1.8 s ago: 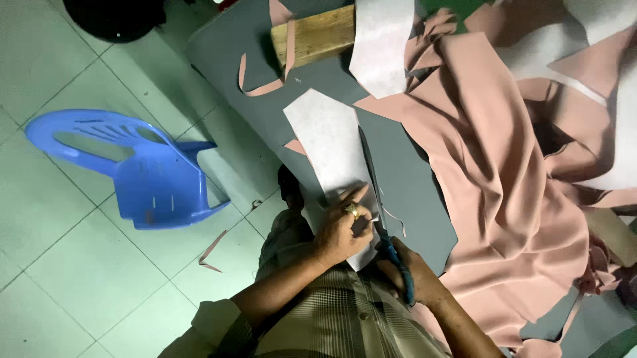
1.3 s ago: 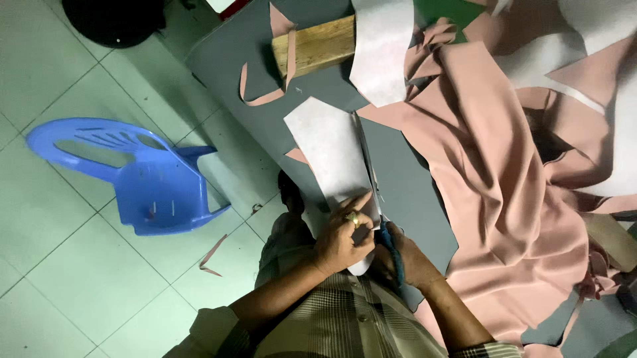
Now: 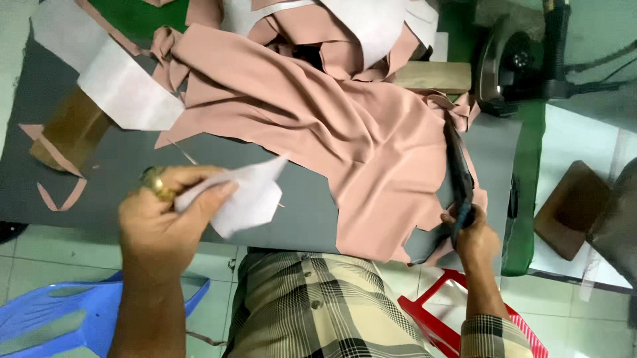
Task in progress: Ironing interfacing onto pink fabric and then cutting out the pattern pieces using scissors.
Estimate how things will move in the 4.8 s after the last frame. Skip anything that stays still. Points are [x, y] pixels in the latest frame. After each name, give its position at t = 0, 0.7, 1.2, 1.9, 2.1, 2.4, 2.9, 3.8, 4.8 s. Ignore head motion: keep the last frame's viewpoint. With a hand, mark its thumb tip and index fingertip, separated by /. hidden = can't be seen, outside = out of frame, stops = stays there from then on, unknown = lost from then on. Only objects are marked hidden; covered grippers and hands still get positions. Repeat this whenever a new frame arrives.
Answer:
white interfaced pink collar piece: [242, 194] [209, 192] [62, 152] [144, 128] [167, 130] [152, 122] hidden [61, 90] [276, 154]
white interfaced pink collar piece: [108, 68] [108, 68] [108, 68] hidden hidden hidden hidden [456, 193] [401, 191]
large pink fabric remnant: [333, 129] [332, 121] [304, 114] [124, 4] [133, 10] stops
left hand: [223, 188]/[210, 178] [136, 186]/[134, 188] [61, 166]/[60, 162] [116, 86]/[111, 88] [132, 69]/[124, 70] [144, 63]/[139, 70] [246, 80]/[241, 70] [330, 252]/[346, 204] [279, 170]/[268, 169]
right hand: [446, 215]/[468, 210] [318, 187]/[358, 159] [292, 135]/[300, 130] [201, 70]/[191, 45] [241, 163]/[253, 137] [261, 192]/[270, 167] [348, 170]/[319, 151] [477, 208]/[481, 197] [428, 191]/[440, 183]

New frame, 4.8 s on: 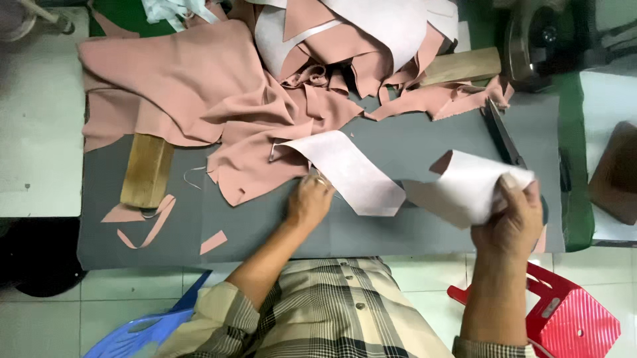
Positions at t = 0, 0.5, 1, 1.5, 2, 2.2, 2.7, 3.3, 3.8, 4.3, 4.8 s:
white interfaced pink collar piece: [346, 171] [342, 171] [325, 198] [372, 211] [295, 191] stops
white interfaced pink collar piece: [473, 187] [438, 170] [438, 170] [438, 170] [453, 194] [387, 208] [320, 205] [389, 187] [334, 218] [325, 202] [316, 201]
left hand: [331, 183]/[319, 184] [243, 150]/[242, 148] [255, 145]/[258, 126] [294, 207]/[293, 200] [280, 186]/[275, 185] [338, 196]/[348, 203] [288, 186]/[294, 184] [355, 237]/[351, 220] [269, 197]/[265, 184] [252, 187]/[244, 177] [242, 194]/[232, 181]
right hand: [499, 182]/[508, 173] [338, 201]/[356, 175] [339, 219]/[340, 198] [436, 189]/[447, 176] [470, 164]/[475, 161] [395, 199]/[401, 185] [349, 236]/[351, 225] [426, 176]/[436, 174] [404, 215]/[410, 214] [406, 210]/[412, 213] [392, 207]/[406, 203]

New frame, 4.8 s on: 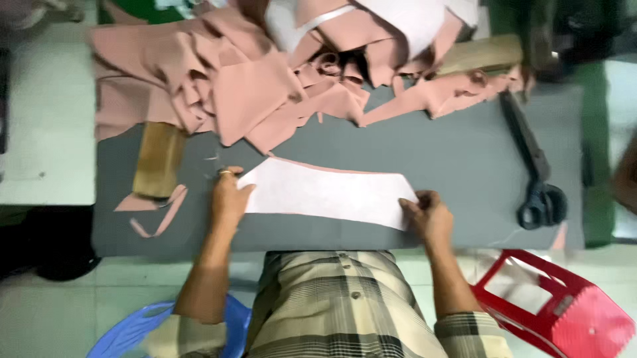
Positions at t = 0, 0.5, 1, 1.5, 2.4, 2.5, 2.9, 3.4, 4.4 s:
white interfaced pink collar piece: [328, 168] [338, 177] [349, 189] [360, 191] [351, 192] [349, 190] [352, 190] [355, 192] [349, 188]
white interfaced pink collar piece: [326, 193] [333, 193] [349, 183] [353, 186] [348, 184] stops
left hand: [253, 185]/[242, 172] [258, 183]/[245, 169] [255, 178]/[257, 177] [251, 186]/[252, 178] [277, 185]/[267, 186] [276, 183]/[265, 181] [276, 181]/[266, 181] [272, 183]/[264, 184] [269, 180]/[259, 168]
right hand: [404, 200]/[418, 197] [399, 205]/[412, 204] [439, 193]/[437, 189] [454, 192]/[446, 193] [428, 195]/[434, 204] [430, 195]/[434, 204] [428, 190]/[433, 200] [428, 191]/[440, 196] [429, 184]/[436, 192]

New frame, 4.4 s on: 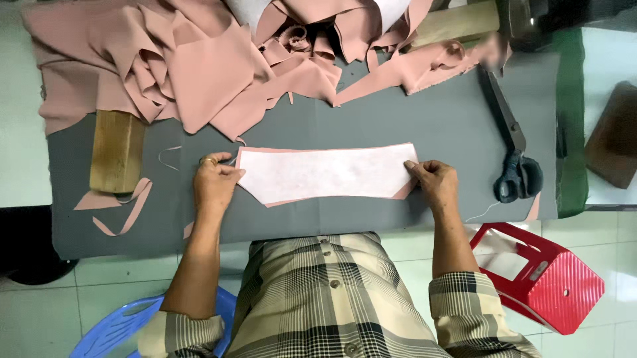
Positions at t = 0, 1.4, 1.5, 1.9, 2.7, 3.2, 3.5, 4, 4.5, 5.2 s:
left hand: [241, 170]/[230, 157] [278, 187]/[269, 158] [276, 187]/[267, 159] [271, 162]/[266, 135] [297, 187]/[286, 157] [304, 198]/[295, 170] [304, 209]/[294, 177] [297, 191]/[284, 161] [287, 172]/[269, 145] [288, 171]/[270, 143]
right hand: [408, 164]/[415, 173] [344, 213]/[359, 179] [344, 213]/[359, 178] [343, 212]/[358, 179] [338, 209]/[352, 174] stops

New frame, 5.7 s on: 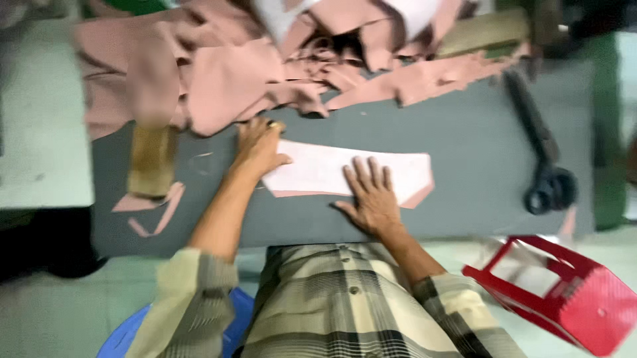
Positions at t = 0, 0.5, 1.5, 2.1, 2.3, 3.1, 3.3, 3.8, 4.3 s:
left hand: [290, 161]/[283, 132] [257, 169]/[253, 158] [308, 176]/[303, 169] [340, 181]/[330, 178] [340, 179]/[329, 178] [376, 194]/[378, 169] [351, 178]/[343, 153] [327, 166]/[306, 142] [398, 192]/[408, 170]
right hand: [334, 205]/[343, 167] [332, 205]/[340, 169] [350, 214]/[352, 198] [422, 194]/[426, 189] [463, 193]/[468, 188] [533, 201]/[557, 171] [531, 201]/[553, 170] [533, 200]/[551, 170] [536, 198]/[557, 165]

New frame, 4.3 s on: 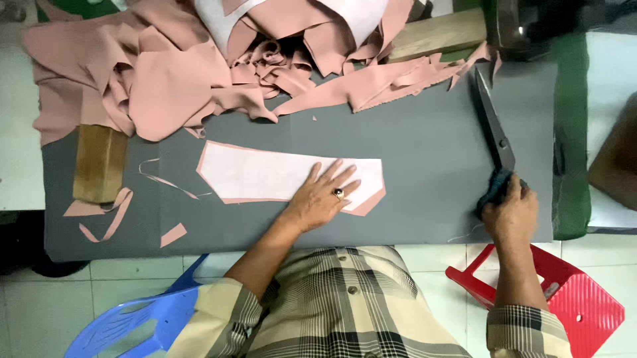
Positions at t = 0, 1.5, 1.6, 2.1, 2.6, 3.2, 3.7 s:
large scissors with dark blue handles: [503, 157] [308, 258] [313, 255] [356, 262] [465, 160] [463, 154] [463, 154]
left hand: [347, 201]/[357, 178] [354, 193]/[371, 179] [355, 192]/[371, 179] [354, 191]/[370, 177] [348, 188]/[361, 179] [343, 180]/[340, 157] [329, 171]/[334, 166]
right hand: [492, 206]/[513, 172] [277, 271]/[280, 265] [279, 271]/[283, 264] [325, 264]/[332, 261] [485, 211]/[487, 175] [539, 29]/outside [389, 149]/[409, 113]

